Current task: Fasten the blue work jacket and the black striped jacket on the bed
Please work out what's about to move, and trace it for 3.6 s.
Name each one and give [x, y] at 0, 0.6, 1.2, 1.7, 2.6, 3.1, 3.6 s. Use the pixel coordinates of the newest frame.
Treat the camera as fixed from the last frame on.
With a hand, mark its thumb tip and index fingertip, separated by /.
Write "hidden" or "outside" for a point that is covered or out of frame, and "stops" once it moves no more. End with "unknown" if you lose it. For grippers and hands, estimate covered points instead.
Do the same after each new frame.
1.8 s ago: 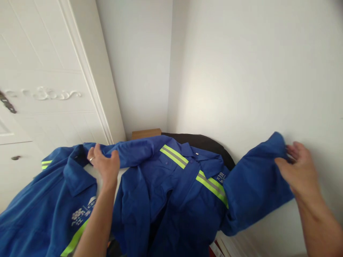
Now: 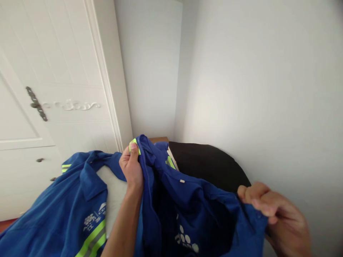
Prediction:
blue work jacket with reflective stripes: [190, 218] [151, 180] [152, 208] [160, 208] [163, 211] [160, 210] [159, 208]
left hand: [134, 141]/[139, 150] outside/[14, 126] [131, 147]/[131, 144] [169, 187]/[173, 184] [162, 218]/[161, 205] [149, 221]/[158, 208] [151, 218]/[156, 220]
right hand: [264, 211]/[262, 217] [218, 71]/[210, 74] [165, 149]/[163, 143] [166, 211]/[156, 205] [168, 216]/[163, 205] [164, 208]/[157, 214] [154, 219]/[151, 213]

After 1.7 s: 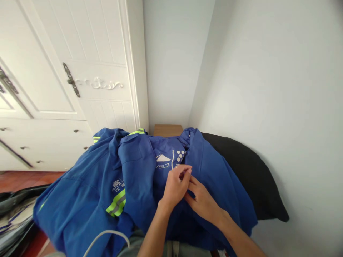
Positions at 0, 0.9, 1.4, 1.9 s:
left hand: [188, 170]/[192, 168] [179, 196]/[178, 185] [169, 196]/[178, 187] [171, 194]/[175, 196]
right hand: [183, 191]/[175, 184] [184, 196]/[180, 185] [184, 187]/[177, 191] [175, 195]/[172, 189]

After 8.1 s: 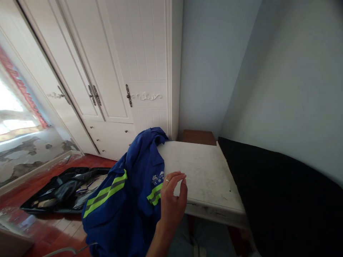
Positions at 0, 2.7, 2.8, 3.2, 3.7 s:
left hand: [183, 182]/[186, 178] [215, 179]/[218, 180] [215, 179]/[218, 180] [216, 180]/[218, 180] [254, 201]/[250, 185]

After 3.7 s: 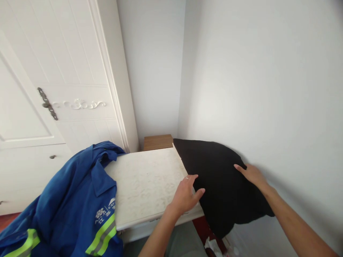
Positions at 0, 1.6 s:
right hand: [236, 164]/[241, 167] [213, 134]/[216, 135]

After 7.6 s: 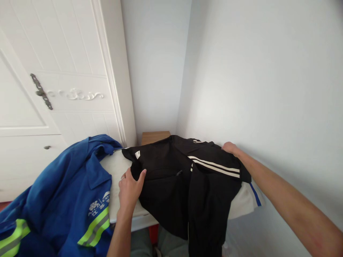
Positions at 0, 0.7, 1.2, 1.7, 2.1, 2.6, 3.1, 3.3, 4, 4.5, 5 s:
black jacket with white stripes: [190, 186] [188, 182] [175, 164] [166, 191] [172, 191] [172, 189] [171, 185] [171, 182] [172, 184] [174, 185] [176, 184]
left hand: [143, 170]/[129, 168] [130, 187]/[132, 188] [147, 231]/[143, 219] [155, 233]/[154, 230] [155, 161]/[147, 148] [139, 164]/[138, 168] [80, 164]/[80, 162] [128, 184]/[127, 173] [142, 224]/[136, 238] [175, 226]/[179, 236] [167, 220]/[171, 227]
right hand: [221, 153]/[223, 153] [226, 132]/[223, 133] [183, 62]/[182, 68] [153, 126]/[153, 124] [150, 148]/[149, 140] [164, 164]/[160, 156] [177, 216]/[167, 200] [179, 214]/[182, 214] [226, 193]/[225, 189] [184, 242]/[174, 239] [179, 222]/[173, 217]

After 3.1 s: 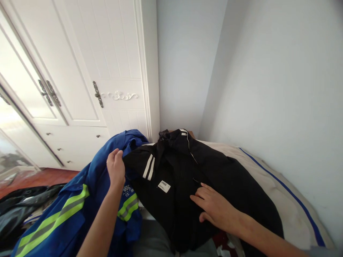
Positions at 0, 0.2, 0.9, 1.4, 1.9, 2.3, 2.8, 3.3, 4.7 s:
black jacket with white stripes: [196, 186] [195, 183] [196, 185] [199, 186] [202, 186] [201, 187] [198, 185] [197, 185] [190, 204]
left hand: [120, 151]/[120, 149] [156, 175]/[155, 165] [166, 215]/[160, 226] [199, 229]/[201, 241] [191, 220]/[193, 228] [199, 223]/[197, 229] [193, 224]/[197, 232] [188, 229]/[192, 232] outside
right hand: [199, 220]/[189, 200] [203, 218]/[207, 219] [266, 211]/[266, 208] [209, 249]/[198, 242] [204, 226]/[197, 218] [202, 222]/[197, 224] [202, 219]/[197, 222] [206, 215]/[203, 221] [187, 161]/[191, 147]

